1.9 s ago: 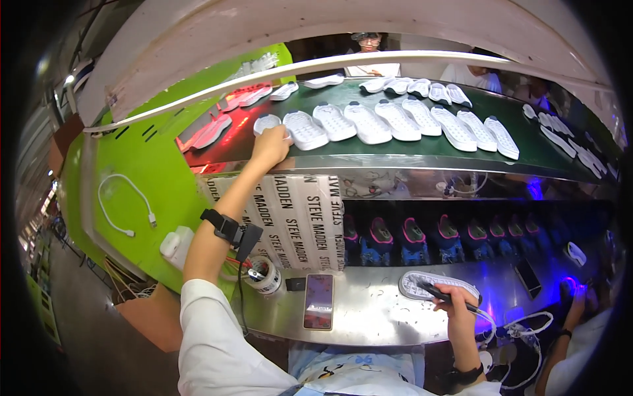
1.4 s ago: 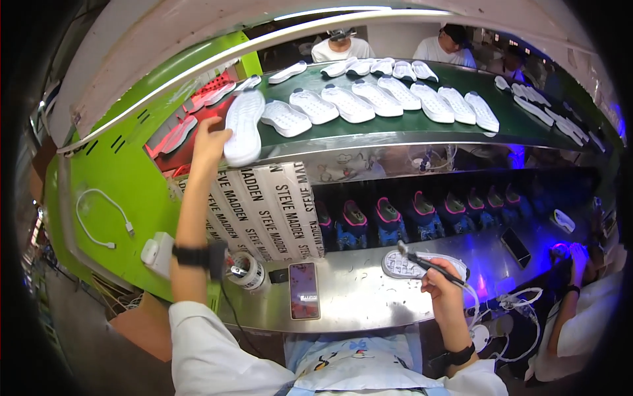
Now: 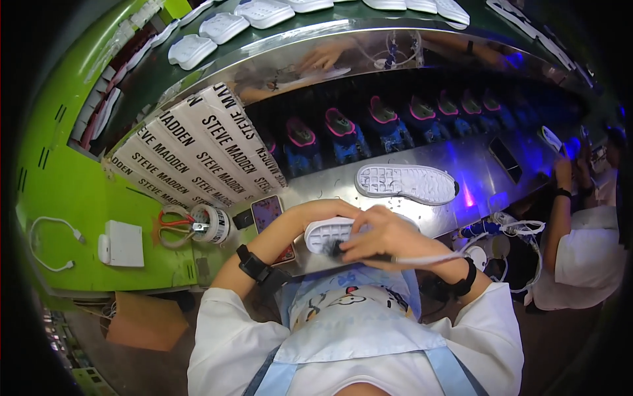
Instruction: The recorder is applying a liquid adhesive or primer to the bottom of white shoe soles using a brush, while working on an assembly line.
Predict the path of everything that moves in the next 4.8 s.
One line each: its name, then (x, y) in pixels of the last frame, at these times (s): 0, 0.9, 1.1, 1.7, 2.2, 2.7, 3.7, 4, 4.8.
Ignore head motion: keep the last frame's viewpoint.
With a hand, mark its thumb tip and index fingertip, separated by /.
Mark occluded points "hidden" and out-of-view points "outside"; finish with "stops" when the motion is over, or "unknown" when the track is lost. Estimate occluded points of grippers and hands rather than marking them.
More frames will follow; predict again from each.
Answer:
black glue brush with hose: (364, 253) (358, 248) (363, 236) (421, 226) (408, 193) (432, 204) (353, 260) (395, 242) (362, 243)
white shoe sole: (341, 236) (335, 185) (349, 182) (355, 211) (103, 118) (103, 118) (103, 118) (103, 118) hidden
white shoe sole: (192, 50) (192, 50) (192, 50) (192, 50) (172, 64) (308, 198) (361, 219) (342, 226) (338, 185)
left hand: (361, 213)/(368, 226) (313, 182)/(355, 176) (322, 182)/(361, 180) (356, 196)/(366, 207) (163, 59)/(166, 69) (301, 206)/(292, 172) (345, 191)/(360, 199) (349, 205)/(364, 217) (316, 185)/(357, 182)
right hand: (369, 265)/(357, 264) (353, 248)/(349, 254) (359, 243)/(352, 245) (415, 231)/(408, 229) (400, 206)/(401, 189) (413, 213)/(411, 194) (354, 267)/(341, 264) (390, 254)/(377, 245) (351, 244)/(345, 250)

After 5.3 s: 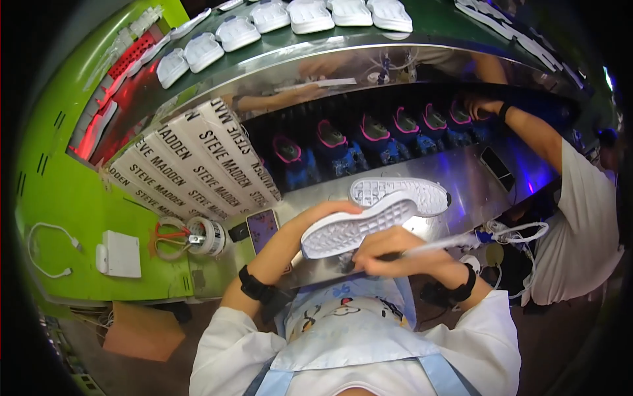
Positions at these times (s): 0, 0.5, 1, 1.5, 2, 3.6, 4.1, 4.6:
black glue brush with hose: (380, 257) (417, 212) (400, 206) (384, 212) (345, 242) (349, 255) (370, 254) (412, 205)
white shoe sole: (358, 226) (207, 101) (103, 122) (103, 122) (103, 122) (103, 122) (103, 122) hidden
white shoe sole: (172, 67) (172, 67) (153, 77) (342, 205) (319, 191) (326, 197) (356, 220) (152, 101)
left hand: (356, 208)/(367, 214) (208, 109)/(238, 84) (142, 96)/(146, 91) (320, 242)/(336, 207) (295, 212)/(320, 199) (301, 198)/(341, 190) (347, 204)/(368, 208) (167, 117)/(189, 93)
right hand: (366, 269)/(359, 267) (422, 209)/(407, 213) (398, 218)/(396, 202) (375, 217)/(370, 204) (332, 253)/(325, 241) (339, 253)/(332, 255) (363, 261)/(358, 258) (416, 206)/(404, 204)

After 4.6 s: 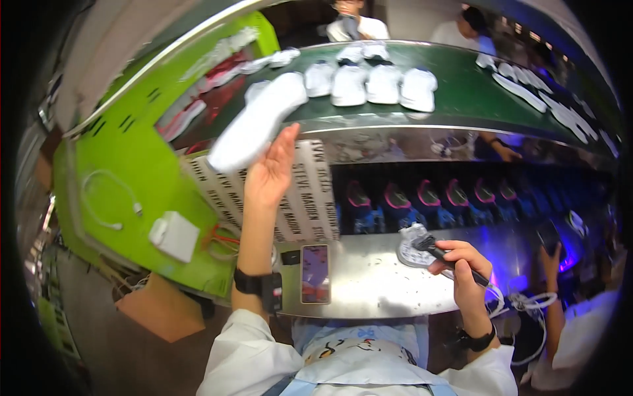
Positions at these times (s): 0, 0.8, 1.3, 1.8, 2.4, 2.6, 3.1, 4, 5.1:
black glue brush with hose: (452, 261) (433, 280) (380, 295) (390, 312) (404, 265) (396, 275) (399, 296) (449, 257) (384, 296)
white shoe sole: (257, 122) (196, 124) (196, 124) (196, 124) (196, 124) (196, 124) (196, 124) hidden hidden
white shoe sole: (257, 92) (372, 264) (376, 256) (396, 284) (384, 260) (375, 250) (403, 250) (233, 100) (225, 121)
white shoe sole: (273, 98) (273, 98) (273, 98) (273, 98) (273, 98) (273, 98) (273, 98) (273, 98) (373, 263)
left hand: (267, 141)/(290, 128) (356, 278)/(368, 252) (351, 261)/(375, 258) (390, 262)/(394, 274) (363, 262)/(391, 257) (353, 250)/(376, 242) (377, 245)/(405, 257) (274, 135)/(292, 124) (348, 263)/(376, 263)
right hand: (455, 262)/(446, 260) (425, 288)/(425, 274) (376, 297)/(374, 285) (387, 319)/(377, 313) (396, 269)/(395, 258) (386, 277)/(382, 269) (391, 297)/(386, 299) (455, 260)/(447, 257) (377, 301)/(373, 290)

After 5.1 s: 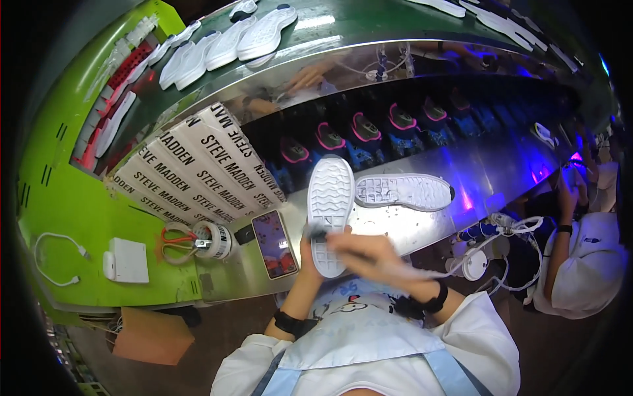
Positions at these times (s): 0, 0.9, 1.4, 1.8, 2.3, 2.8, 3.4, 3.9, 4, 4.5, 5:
black glue brush with hose: (348, 251) (373, 226) (347, 257) (365, 250) (420, 230) (412, 189) (412, 186) (348, 273) (366, 233) (357, 268) (372, 239)
white shoe sole: (329, 215) (340, 198) (325, 195) (352, 196) (355, 217) (110, 131) stops
white shoe sole: (175, 66) (175, 66) (175, 66) (175, 66) (175, 66) (175, 66) (165, 84) (336, 225) (336, 219) (362, 218) (339, 208)
left hand: (303, 222)/(333, 213) (316, 195)/(352, 184) (303, 197)/(344, 185) (327, 190)/(365, 196) (356, 201)/(362, 208) (148, 88)/(153, 85) (159, 112)/(171, 105) (309, 227)/(340, 222) (308, 225)/(336, 217) (338, 210)/(355, 214) (317, 207)/(349, 193)
right hand: (342, 259)/(334, 248) (372, 237)/(363, 226) (338, 258)/(331, 255) (355, 257)/(350, 256) (412, 231)/(407, 233) (412, 197)/(406, 186) (415, 199)/(413, 182) (344, 277)/(335, 268) (356, 237)/(350, 227) (355, 278)/(341, 272) (371, 247)/(363, 235)

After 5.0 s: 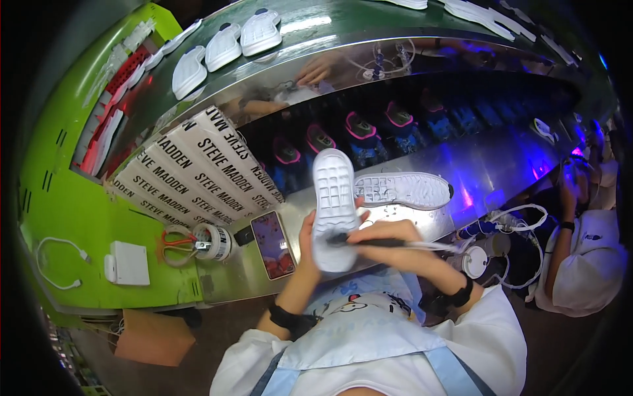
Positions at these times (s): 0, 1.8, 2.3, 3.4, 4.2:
black glue brush with hose: (368, 241) (400, 193) (430, 198) (365, 261) (346, 242)
white shoe sole: (334, 210) (118, 113) (108, 135) stops
white shoe sole: (189, 72) (189, 72) (224, 146) (355, 241) (319, 204)
left hand: (312, 209)/(344, 194) (162, 104)/(187, 87) (204, 157)/(211, 135) (358, 213)/(367, 227) (299, 205)/(334, 185)
right hand: (367, 249)/(358, 237) (407, 205)/(397, 197) (431, 215)/(429, 195) (365, 272)/(350, 268) (337, 248)/(331, 236)

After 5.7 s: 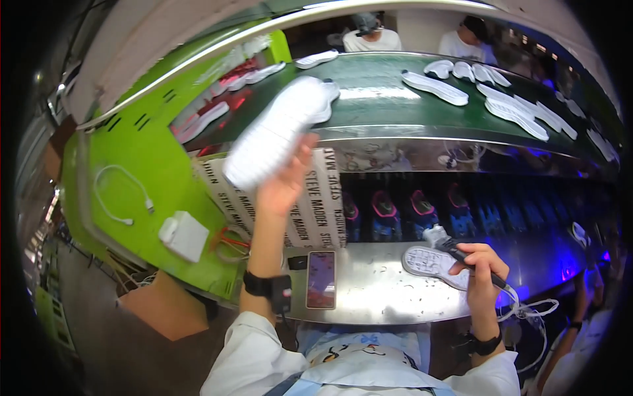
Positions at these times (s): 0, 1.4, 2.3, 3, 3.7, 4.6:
black glue brush with hose: (467, 258) (383, 304) (419, 272) (405, 300) (444, 285) (415, 298)
white shoe sole: (275, 133) (216, 125) (216, 125) (216, 125) (216, 125) hidden
white shoe sole: hidden (375, 246) (391, 267) (406, 250) (406, 236) (221, 125)
white shoe sole: (324, 99) (324, 99) (324, 99) (324, 99) (324, 99) (378, 260)
left hand: (286, 150)/(314, 141) (348, 250)/(379, 249) (367, 265)/(398, 261) (381, 244)/(412, 251) (386, 218)/(414, 222) (351, 261)/(377, 249)
right hand: (475, 262)/(462, 265) (379, 307)/(372, 295) (402, 288)/(402, 276) (396, 301)/(390, 299) (446, 277)/(437, 279) (413, 309)/(407, 298)

